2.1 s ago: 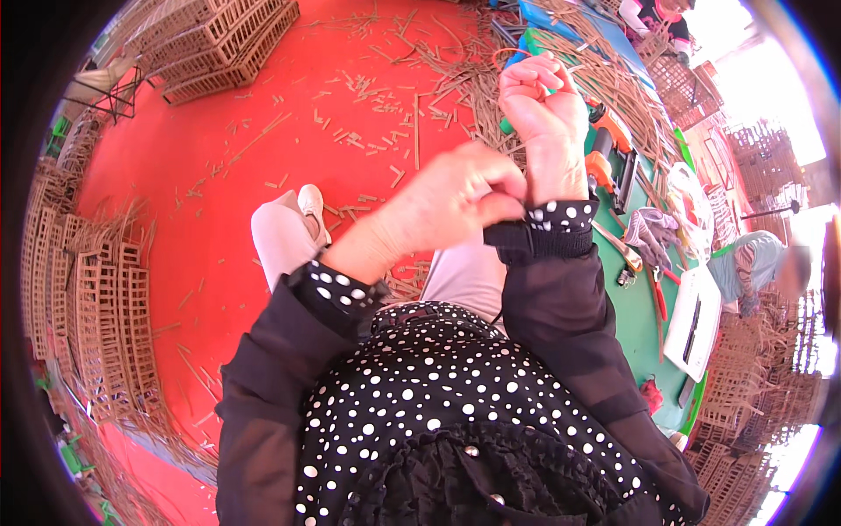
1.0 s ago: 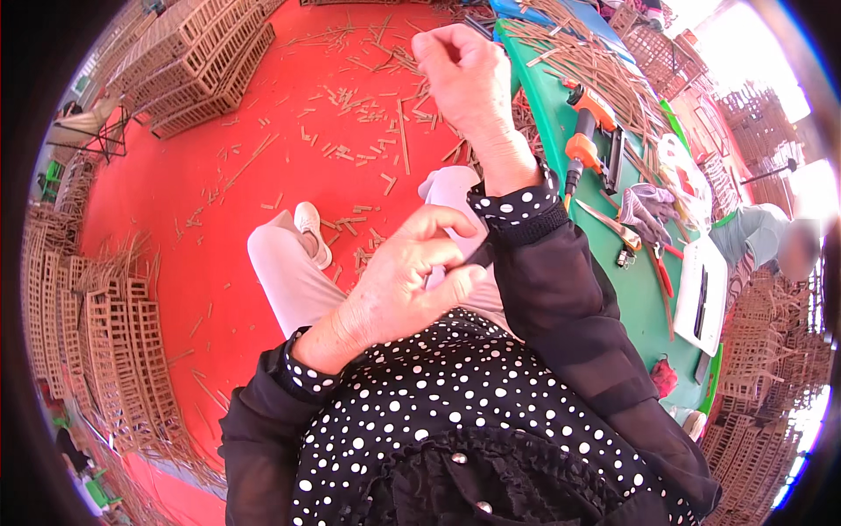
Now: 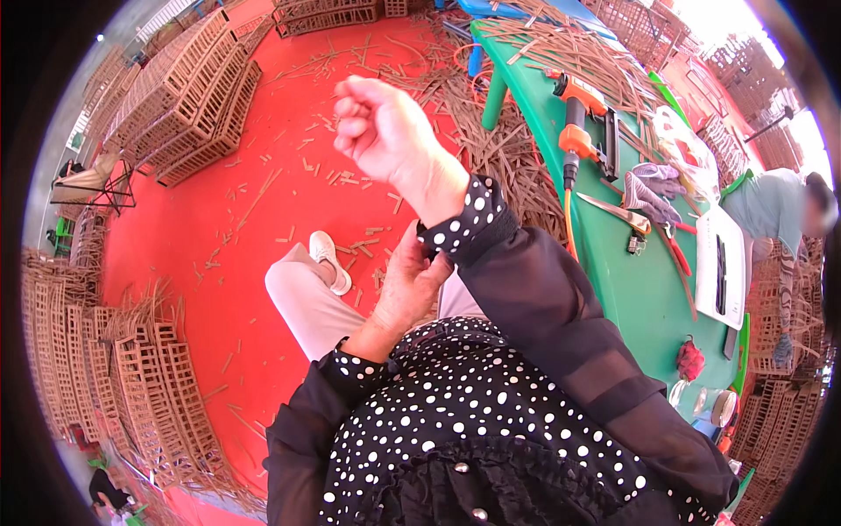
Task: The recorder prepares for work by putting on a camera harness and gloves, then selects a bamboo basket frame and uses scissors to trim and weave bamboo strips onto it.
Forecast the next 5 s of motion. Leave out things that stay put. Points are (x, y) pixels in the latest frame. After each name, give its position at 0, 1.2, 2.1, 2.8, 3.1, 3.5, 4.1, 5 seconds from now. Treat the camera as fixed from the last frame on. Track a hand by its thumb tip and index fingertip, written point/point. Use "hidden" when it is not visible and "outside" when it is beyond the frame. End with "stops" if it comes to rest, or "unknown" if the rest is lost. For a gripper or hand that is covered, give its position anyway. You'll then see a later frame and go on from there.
left hand: (455, 253)/(450, 223) (444, 309)/(423, 280) (536, 306)/(539, 251) (529, 247)/(504, 259) (527, 362)/(495, 358) (446, 182)/(441, 171) (513, 258)/(520, 218) (352, 166)/(371, 166)
right hand: (355, 81)/(346, 91) (324, 209)/(327, 206) (383, 174)/(387, 174) (482, 11)/(479, 11) (497, 25)/(496, 24) (481, 27)/(479, 24) outside (477, 139)/(468, 146)

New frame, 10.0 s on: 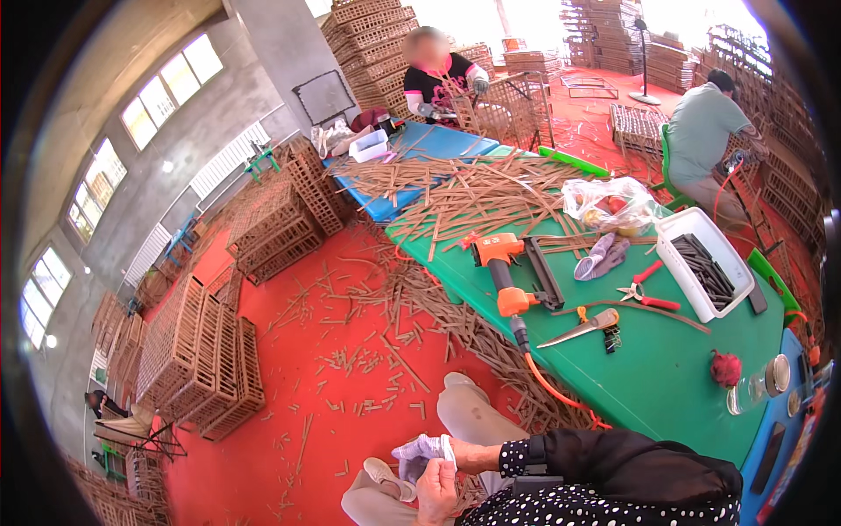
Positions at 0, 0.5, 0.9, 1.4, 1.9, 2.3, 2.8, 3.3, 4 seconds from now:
left hand: (447, 462)/(448, 469) (443, 466)/(444, 465) (439, 464)/(440, 457) (464, 469)/(468, 475) (439, 456)/(435, 454) (461, 459)/(467, 456) (443, 472)/(443, 458) (429, 457)/(430, 451) (391, 452)/(408, 460)
right hand: (423, 468)/(402, 457) (411, 450)/(384, 430) (407, 416)/(387, 405) (400, 449)/(393, 414) (432, 473)/(427, 466) (436, 470)/(424, 460) (511, 312)/(523, 286) (581, 237)/(577, 235) (426, 469)/(424, 463)

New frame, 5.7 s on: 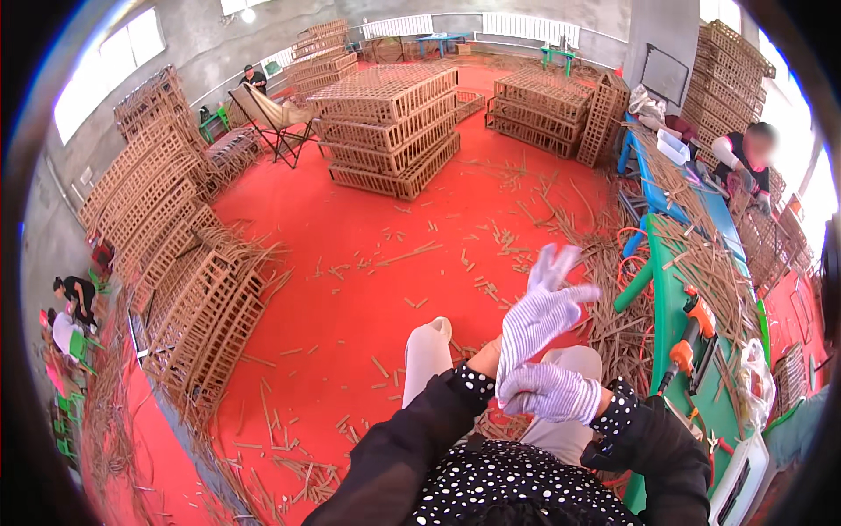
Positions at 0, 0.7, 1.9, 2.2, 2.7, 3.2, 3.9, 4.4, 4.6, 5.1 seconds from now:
left hand: (581, 310)/(594, 274) (472, 332)/(451, 285) (435, 365)/(428, 348) (435, 370)/(435, 358) (437, 375)/(441, 368) (443, 364)/(449, 361) (414, 333)/(415, 327) (382, 147)/(379, 141) (392, 119)/(387, 113) (391, 113)/(387, 105)
right hand: (509, 407)/(501, 402) (548, 381)/(548, 363) (551, 377)/(553, 374) (554, 377)/(556, 374) (556, 381)/(560, 377) (554, 381)/(551, 380) (536, 348)/(540, 346) (512, 245)/(514, 251) (515, 213)/(518, 220) (506, 162)/(509, 167)

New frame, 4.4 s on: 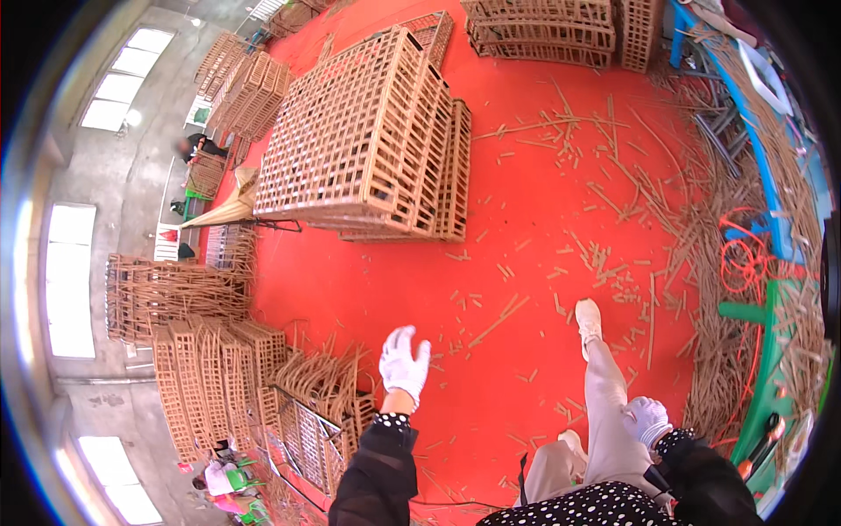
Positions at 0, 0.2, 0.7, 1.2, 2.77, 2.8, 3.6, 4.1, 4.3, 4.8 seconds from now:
woven rectangular basket frame: (342, 129) (342, 129) (342, 124) (344, 122) (247, 125) (247, 125) (267, 146) (301, 115) (301, 102) (299, 102)
left hand: (424, 346)/(410, 331) (394, 259)/(377, 247) (375, 204)/(358, 191) (363, 203)/(353, 195) (211, 149)/(219, 145) (211, 149)/(220, 144) (222, 150)/(229, 144) (240, 151)/(242, 148) stops
right hand: (627, 418)/(628, 413) (630, 366)/(632, 365) (603, 257)/(607, 258) (436, 167)/(435, 181) (272, 139)/(264, 119) (273, 141)/(265, 120) (275, 140)/(273, 126) (281, 135)/(289, 132) (279, 145)/(295, 143) (277, 148)/(294, 147)

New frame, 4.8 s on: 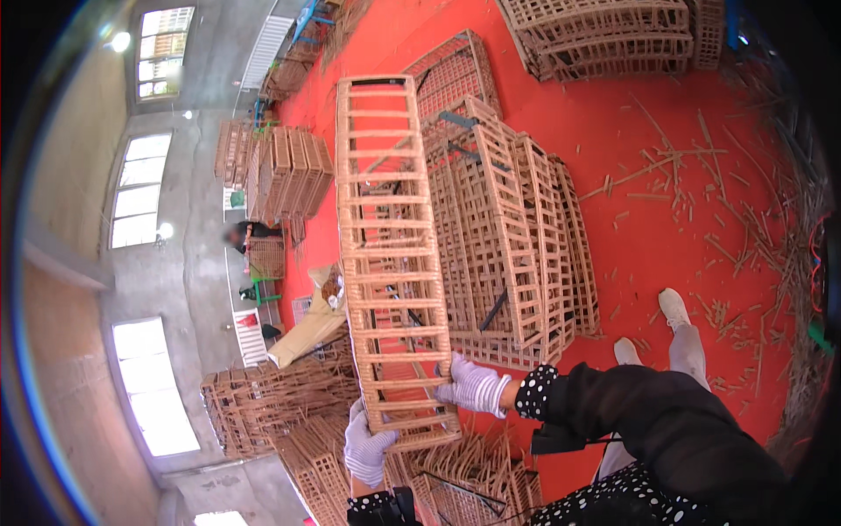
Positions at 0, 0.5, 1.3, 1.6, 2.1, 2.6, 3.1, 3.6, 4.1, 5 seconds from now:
woven rectangular basket frame: (392, 256) (414, 295) (463, 284) (466, 296) (463, 264) (481, 274) (498, 261) (478, 252) (460, 254) (449, 304)
left hand: (397, 433)/(388, 415) (410, 429)/(400, 405) (544, 372)/(531, 362) (559, 366)/(534, 357) (556, 354)/(547, 350) (545, 363)/(530, 354) (539, 368)/(524, 358) (542, 369)/(527, 359) (501, 377)/(489, 385) (515, 426)/(518, 419)
right hand: (435, 393)/(444, 365) (468, 394)/(451, 367) (557, 329)/(532, 319) (555, 340)/(541, 329) (550, 339)/(548, 336) (553, 360)/(550, 349) (542, 363)/(538, 357) (545, 338)/(549, 327) (533, 284)/(545, 262) (517, 399)/(518, 368)

